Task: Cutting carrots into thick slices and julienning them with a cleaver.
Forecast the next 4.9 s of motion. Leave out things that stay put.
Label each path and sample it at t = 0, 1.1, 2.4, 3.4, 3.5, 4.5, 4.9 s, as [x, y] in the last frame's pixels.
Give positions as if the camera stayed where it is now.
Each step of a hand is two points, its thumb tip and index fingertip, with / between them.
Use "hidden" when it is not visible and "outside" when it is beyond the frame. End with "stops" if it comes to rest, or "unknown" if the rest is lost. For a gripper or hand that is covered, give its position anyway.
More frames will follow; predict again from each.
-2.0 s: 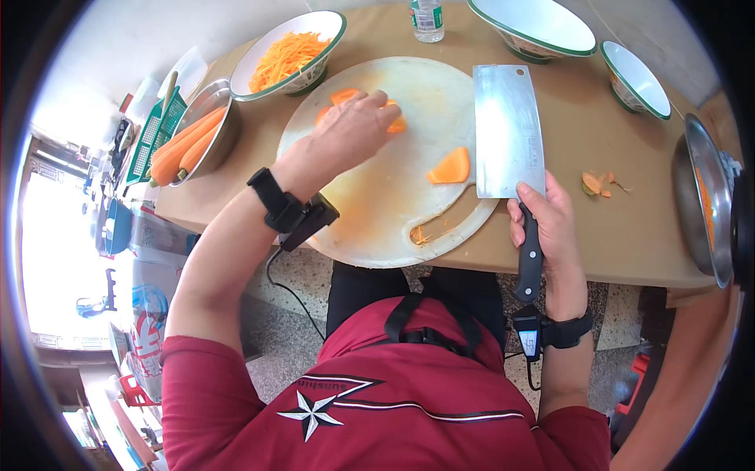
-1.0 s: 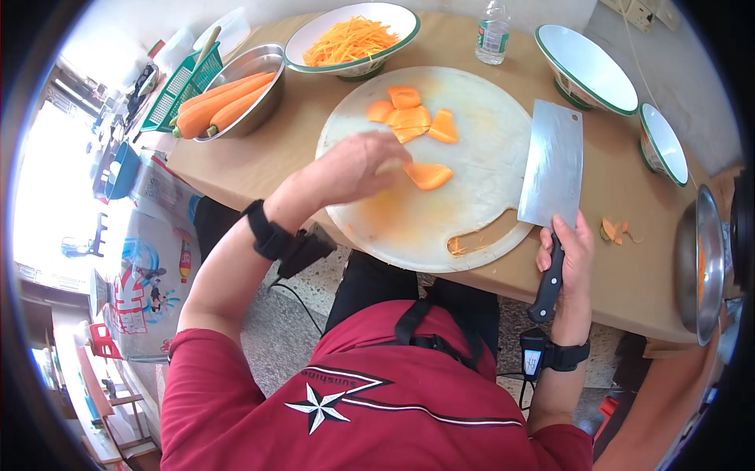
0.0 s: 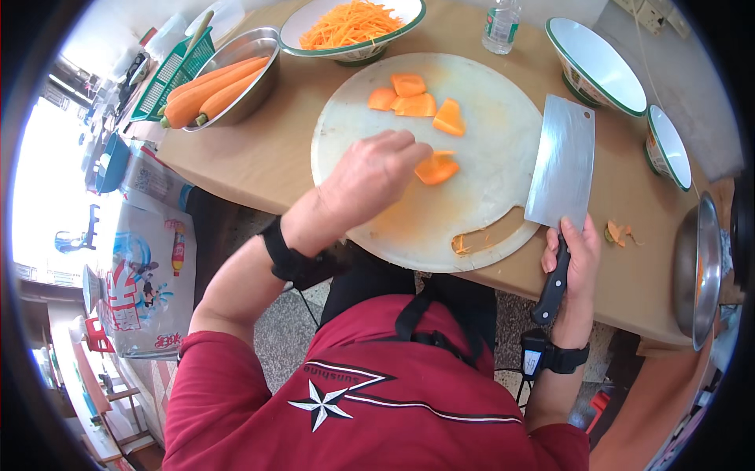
cleaver with black handle: [560, 180] [559, 182] [557, 187] [529, 198] [505, 202] [455, 209] [438, 222]
broad tapered carrot slice: [439, 172] [439, 172] [443, 172] [426, 212] [427, 212] [430, 209] [432, 216]
flat carrot slice: [429, 161] [408, 206] hidden hidden hidden hidden hidden
left hand: [405, 165]/[423, 155] [389, 219]/[401, 202] [410, 182]/[430, 160] [388, 231]/[419, 203] [392, 229]/[421, 200] [416, 238]/[423, 211] [418, 235]/[422, 218]
right hand: [566, 216]/[559, 203] [566, 217]/[560, 206] [562, 226]/[556, 212] [545, 243]/[538, 228] [533, 254]/[524, 239] [512, 283]/[509, 266] [511, 290]/[503, 273]

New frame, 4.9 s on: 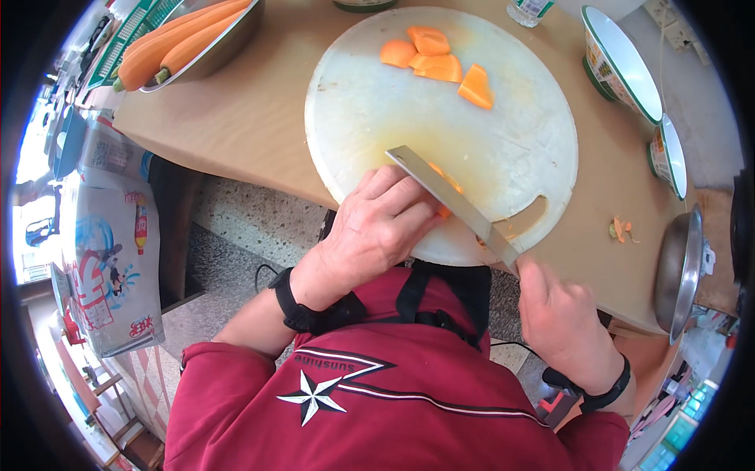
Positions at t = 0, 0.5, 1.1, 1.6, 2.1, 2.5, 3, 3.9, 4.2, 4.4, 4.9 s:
cleaver with black handle: [455, 205] [415, 156] [463, 194] [429, 158] [463, 160] [465, 181] [414, 128] [458, 171] [424, 144] [387, 101] [451, 158]
right hand: [529, 285]/[525, 269] [496, 238]/[497, 230] [532, 280]/[525, 260] [498, 244]/[499, 228] [521, 238]/[533, 230] [522, 264]/[535, 258] [475, 194]/[482, 180] [517, 253]/[523, 240] [488, 220]/[496, 204] [448, 153]/[457, 145] [516, 238]/[523, 227]

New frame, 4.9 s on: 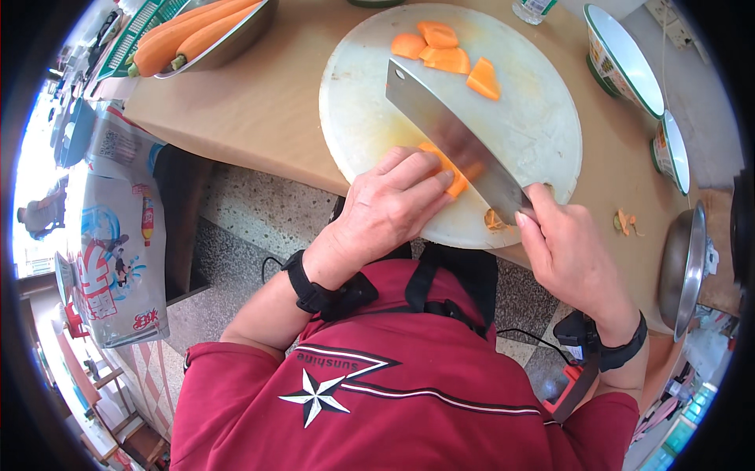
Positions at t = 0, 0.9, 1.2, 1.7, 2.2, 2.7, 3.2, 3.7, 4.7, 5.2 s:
cleaver with black handle: [460, 144] [432, 88] [460, 139] [464, 155] [460, 156] [427, 92] [494, 95] [521, 110] [517, 117] [547, 117]
left hand: [442, 197]/[449, 176] [443, 196]/[450, 177] [441, 195]/[449, 176] [440, 197]/[449, 177] [440, 197]/[448, 178] [442, 195]/[447, 179] [440, 193]/[445, 174] [438, 199]/[447, 169] [484, 250]/[496, 177] [470, 214]/[493, 173]
right hand: [524, 221]/[530, 210] [486, 146]/[495, 138] [522, 216]/[529, 204] [523, 238]/[531, 227] [520, 232]/[529, 223] [483, 144]/[490, 141] [535, 154]/[545, 163] [533, 143]/[521, 142] [528, 140]/[516, 140] [558, 139]/[547, 142]

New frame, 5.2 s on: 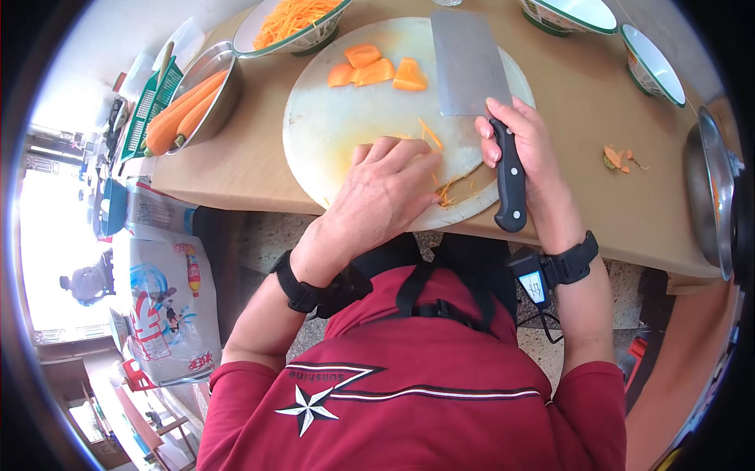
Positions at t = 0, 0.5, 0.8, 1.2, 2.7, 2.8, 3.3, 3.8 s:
cleaver with black handle: [474, 82] [469, 83] [470, 83] [469, 82] [478, 77] [477, 73] [467, 78] [430, 160]
broad tapered carrot slice: hidden [368, 165] hidden hidden [394, 170] [393, 172] [379, 166] [383, 166]
thin carrot strips: [445, 195] [438, 189] [434, 185] [434, 182] [413, 137] stops
left hand: [433, 201]/[440, 155] [441, 203]/[443, 195] [423, 176]/[430, 169] [417, 177]/[431, 168] [378, 169]/[383, 156] [382, 167]/[385, 155] [387, 200]/[386, 174] [398, 196]/[395, 177]
right hand: [492, 98]/[487, 107] [488, 101]/[483, 110] [487, 99]/[478, 105] [487, 101]/[475, 104] [508, 96]/[510, 111] [510, 95]/[511, 111] [493, 107]/[486, 109] [499, 224]/[504, 217]

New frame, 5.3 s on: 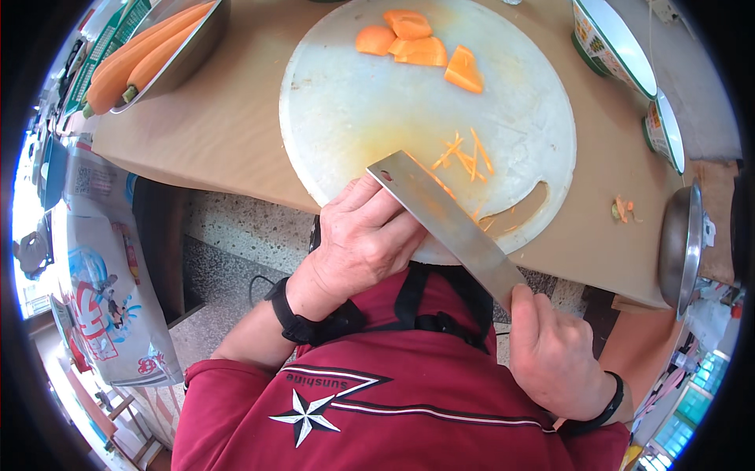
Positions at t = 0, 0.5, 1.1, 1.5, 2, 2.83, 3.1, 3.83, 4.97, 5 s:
cleaver with black handle: [451, 226] [408, 160] [444, 180] [433, 201] [403, 121] [423, 180] [379, 112] [448, 180] [436, 167] [436, 170]
broad tapered carrot slice: [429, 177] [419, 178] [422, 176] [428, 178] [418, 179] stops
left hand: [410, 225]/[424, 205] [422, 210]/[429, 196] [423, 211]/[434, 197] [416, 218]/[425, 205] [424, 208]/[430, 197] stops
right hand: [515, 310]/[524, 293] [495, 260]/[497, 244] [521, 280]/[524, 270] [505, 293]/[510, 276] [478, 201]/[484, 188] [512, 281]/[511, 272] [454, 190]/[462, 173] [518, 275]/[520, 259] [510, 253]/[521, 250] [510, 254]/[521, 252]

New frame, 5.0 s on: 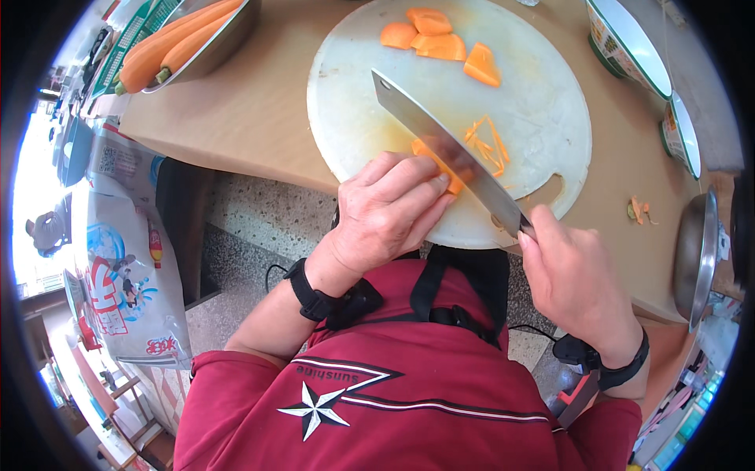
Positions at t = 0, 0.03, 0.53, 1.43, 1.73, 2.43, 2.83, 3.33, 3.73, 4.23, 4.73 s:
cleaver with black handle: [454, 153] [454, 156] [452, 168] [414, 149] [415, 108] [452, 171] [430, 154] [434, 119] [454, 159] [434, 176] [384, 108]
right hand: [524, 240]/[535, 237] [524, 241]/[535, 239] [528, 264]/[536, 257] [502, 250]/[501, 236] [479, 177]/[486, 165] [525, 264]/[529, 253] [510, 248]/[516, 239] [501, 195]/[508, 184] [523, 250]/[537, 245] [517, 271]/[519, 267] [466, 186]/[468, 171]

